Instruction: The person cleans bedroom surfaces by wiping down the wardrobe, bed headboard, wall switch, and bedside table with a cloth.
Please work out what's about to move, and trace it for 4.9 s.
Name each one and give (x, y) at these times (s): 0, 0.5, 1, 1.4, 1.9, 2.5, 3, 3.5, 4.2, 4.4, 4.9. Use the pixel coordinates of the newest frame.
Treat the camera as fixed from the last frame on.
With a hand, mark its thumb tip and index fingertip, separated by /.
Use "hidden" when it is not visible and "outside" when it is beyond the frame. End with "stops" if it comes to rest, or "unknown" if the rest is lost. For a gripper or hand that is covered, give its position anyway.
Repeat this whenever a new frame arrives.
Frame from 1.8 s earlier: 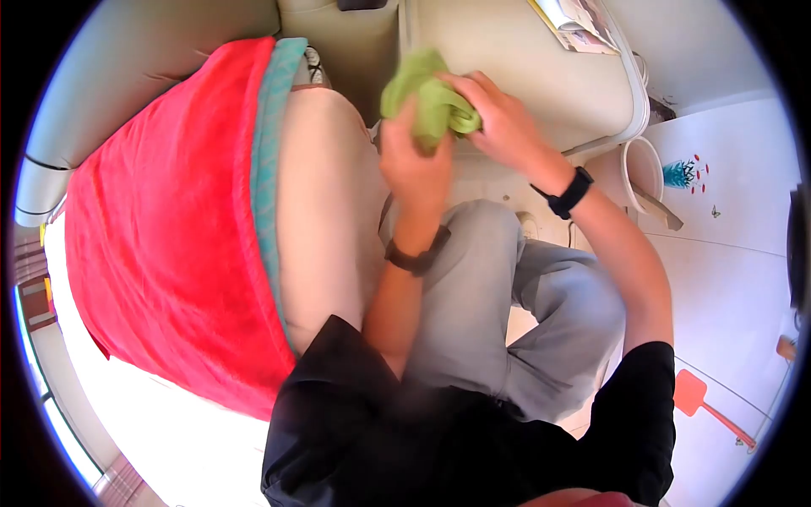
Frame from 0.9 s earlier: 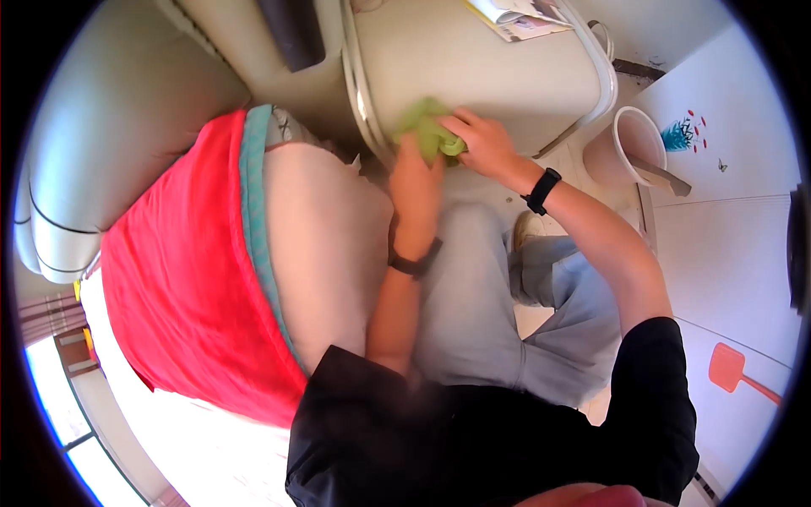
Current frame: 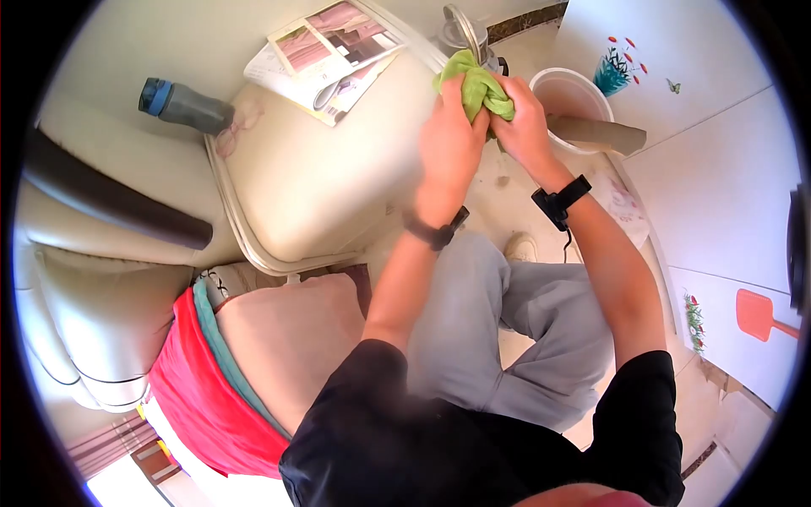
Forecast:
green cleaning cloth: (475, 89) (439, 105) (452, 120) (479, 187) (410, 205) (442, 181) (483, 161) (401, 176) (365, 221) (357, 241) (367, 256)
left hand: (483, 110)/(460, 78) (441, 126)/(417, 106) (456, 138)/(430, 117) (474, 192)/(465, 171) (416, 214)/(395, 201) (446, 195)/(426, 180) (487, 176)/(479, 148) (408, 197)/(381, 173) (375, 239)/(346, 222) (367, 251)/(341, 239) (370, 260)/(350, 253)
right hand: (489, 106)/(487, 74) (453, 117)/(448, 89) (464, 137)/(461, 110) (490, 193)/(486, 176) (427, 204)/(412, 190) (454, 186)/(445, 169) (485, 168)/(486, 149) (418, 178)/(398, 157) (380, 219)/(353, 210) (379, 237)/(350, 231) (382, 254)/(359, 242)

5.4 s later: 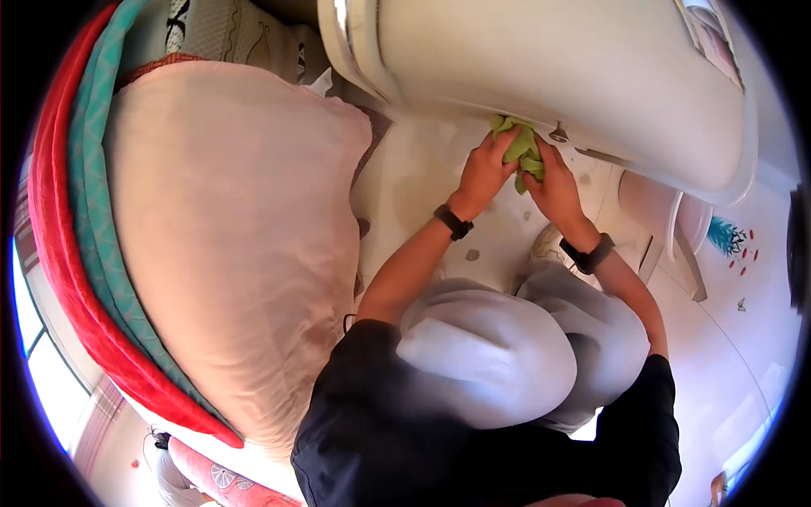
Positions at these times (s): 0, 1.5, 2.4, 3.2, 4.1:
green cleaning cloth: (521, 148) (557, 189) (638, 191) (710, 190) hidden
left hand: (517, 159)/(515, 126) (542, 211)/(548, 184) (628, 200)/(653, 184) (687, 211)/(685, 170) unknown
right hand: (527, 173)/(535, 132) (562, 223)/(568, 196) (631, 204)/(644, 194) (723, 224)/(743, 168) unknown

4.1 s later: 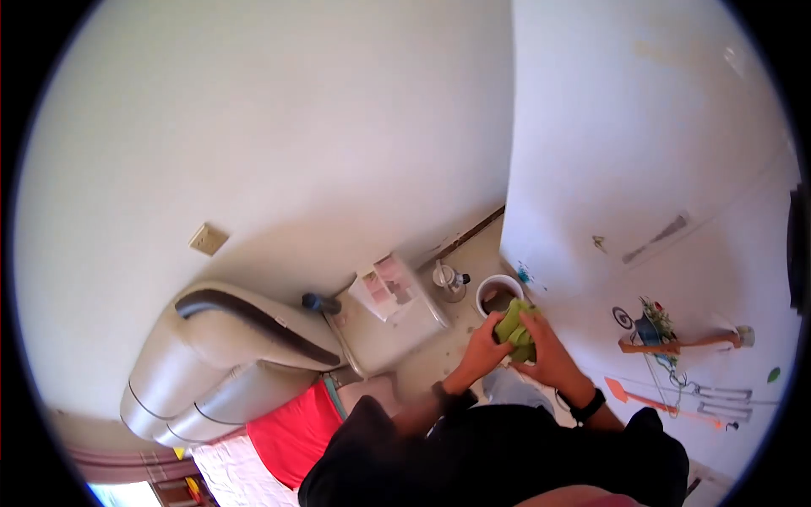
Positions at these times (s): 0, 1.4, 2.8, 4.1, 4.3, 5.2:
green cleaning cloth: (517, 330) (667, 246) (633, 213) (569, 136) (553, 109) (724, 205)
left hand: (511, 340)/(505, 317) (656, 264)/(685, 247) (612, 242)/(632, 211) (570, 158)/(573, 138) (556, 131)/(547, 109) (716, 245)/(738, 208)
right hand: (513, 363)/(520, 318) (644, 268)/(678, 262) (607, 244)/(635, 223) (562, 167)/(576, 136) (558, 136)/(560, 102) (714, 258)/(742, 214)

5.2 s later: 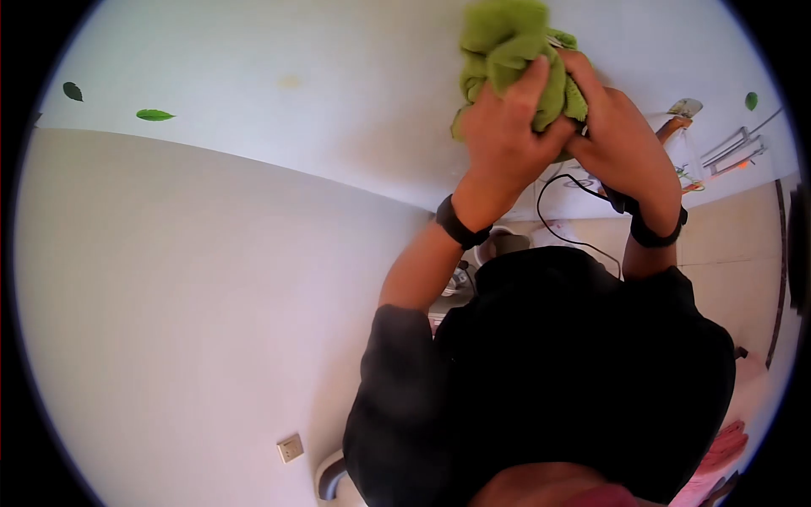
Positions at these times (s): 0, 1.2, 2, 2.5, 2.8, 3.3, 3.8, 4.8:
green cleaning cloth: (521, 70) (733, 112) (653, 208) (581, 183) (579, 160) (569, 162) (682, 100) (781, 165)
left hand: (559, 110)/(535, 58) (737, 155)/(752, 125) (647, 232)/(651, 215) (589, 218)/(584, 182) (580, 183)/(560, 147) (567, 184)/(545, 155) (684, 143)/(658, 86) unknown
right hand: (570, 123)/(548, 51) (734, 162)/(742, 122) (639, 240)/(649, 221) (589, 220)/(598, 183) (582, 184)/(598, 143) (572, 190)/(583, 152) (669, 143)/(700, 100) (775, 183)/(783, 166)

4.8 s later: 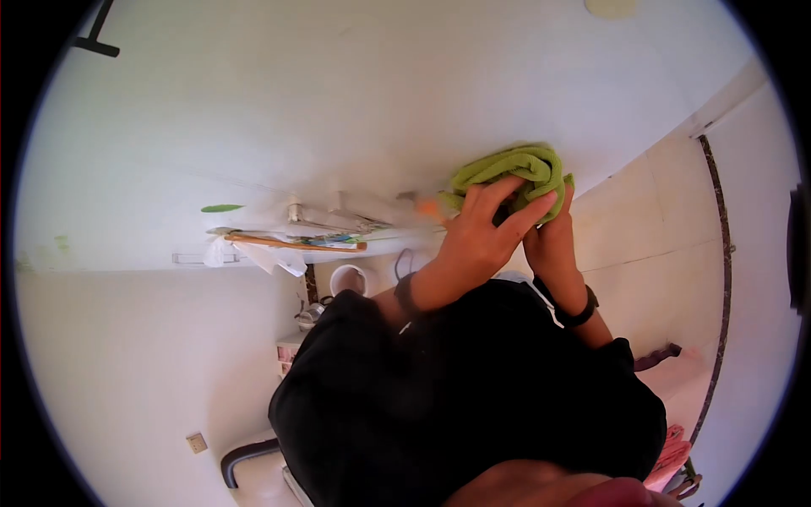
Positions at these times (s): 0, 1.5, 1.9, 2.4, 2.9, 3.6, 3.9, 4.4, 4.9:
green cleaning cloth: (514, 177) (514, 197) (473, 157) (590, 172) (479, 173) (522, 183) (546, 195) (412, 219) (381, 225)
left hand: (518, 218)/(548, 195) (517, 229)/(540, 209) (497, 194)/(509, 175) (579, 208)/(612, 187) (490, 200)/(499, 183) (524, 216)/(537, 194) (548, 224)/(567, 205) (432, 256)/(419, 234) (395, 255)/(385, 234)
right hand: (522, 207)/(543, 172) (523, 213)/(528, 181) (483, 195)/(501, 142) (582, 191)/(583, 168) (487, 199)/(496, 154) (517, 210)/(519, 180) (545, 211)/(547, 189) (429, 256)/(424, 200) (388, 253)/(389, 212)

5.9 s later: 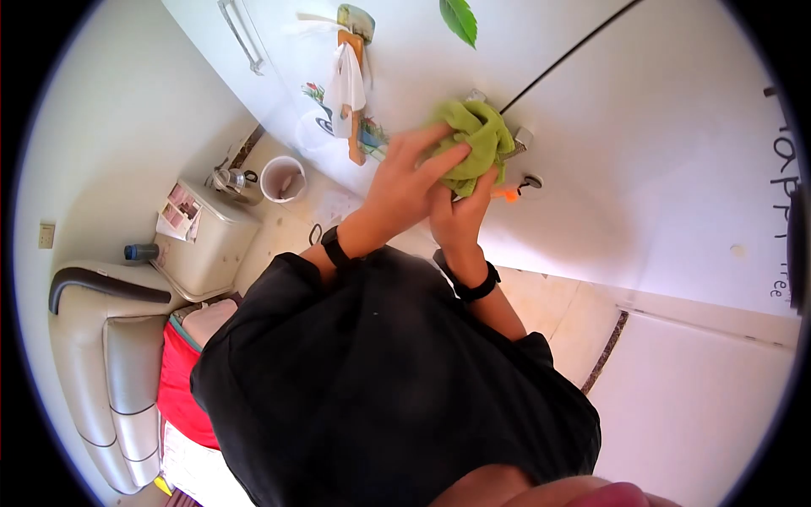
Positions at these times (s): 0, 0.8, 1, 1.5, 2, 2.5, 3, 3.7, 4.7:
green cleaning cloth: (471, 144) (470, 148) (450, 163) (439, 172) (248, 81) (257, 58) (234, 12) (255, 111) (172, 244)
left hand: (450, 177)/(467, 152) (442, 169)/(470, 148) (430, 182)/(451, 162) (414, 195)/(434, 173) (232, 111)/(225, 87) (245, 76)/(246, 54) (230, 41)/(222, 14) (250, 130)/(254, 104) (174, 253)/(167, 241)
right hand: (437, 176)/(469, 143) (440, 165)/(478, 144) (424, 182)/(454, 158) (414, 190)/(443, 173) (232, 113)/(269, 83) (248, 78)/(267, 61) (222, 39)/(245, 10) (248, 120)/(263, 104) (172, 258)/(176, 235)

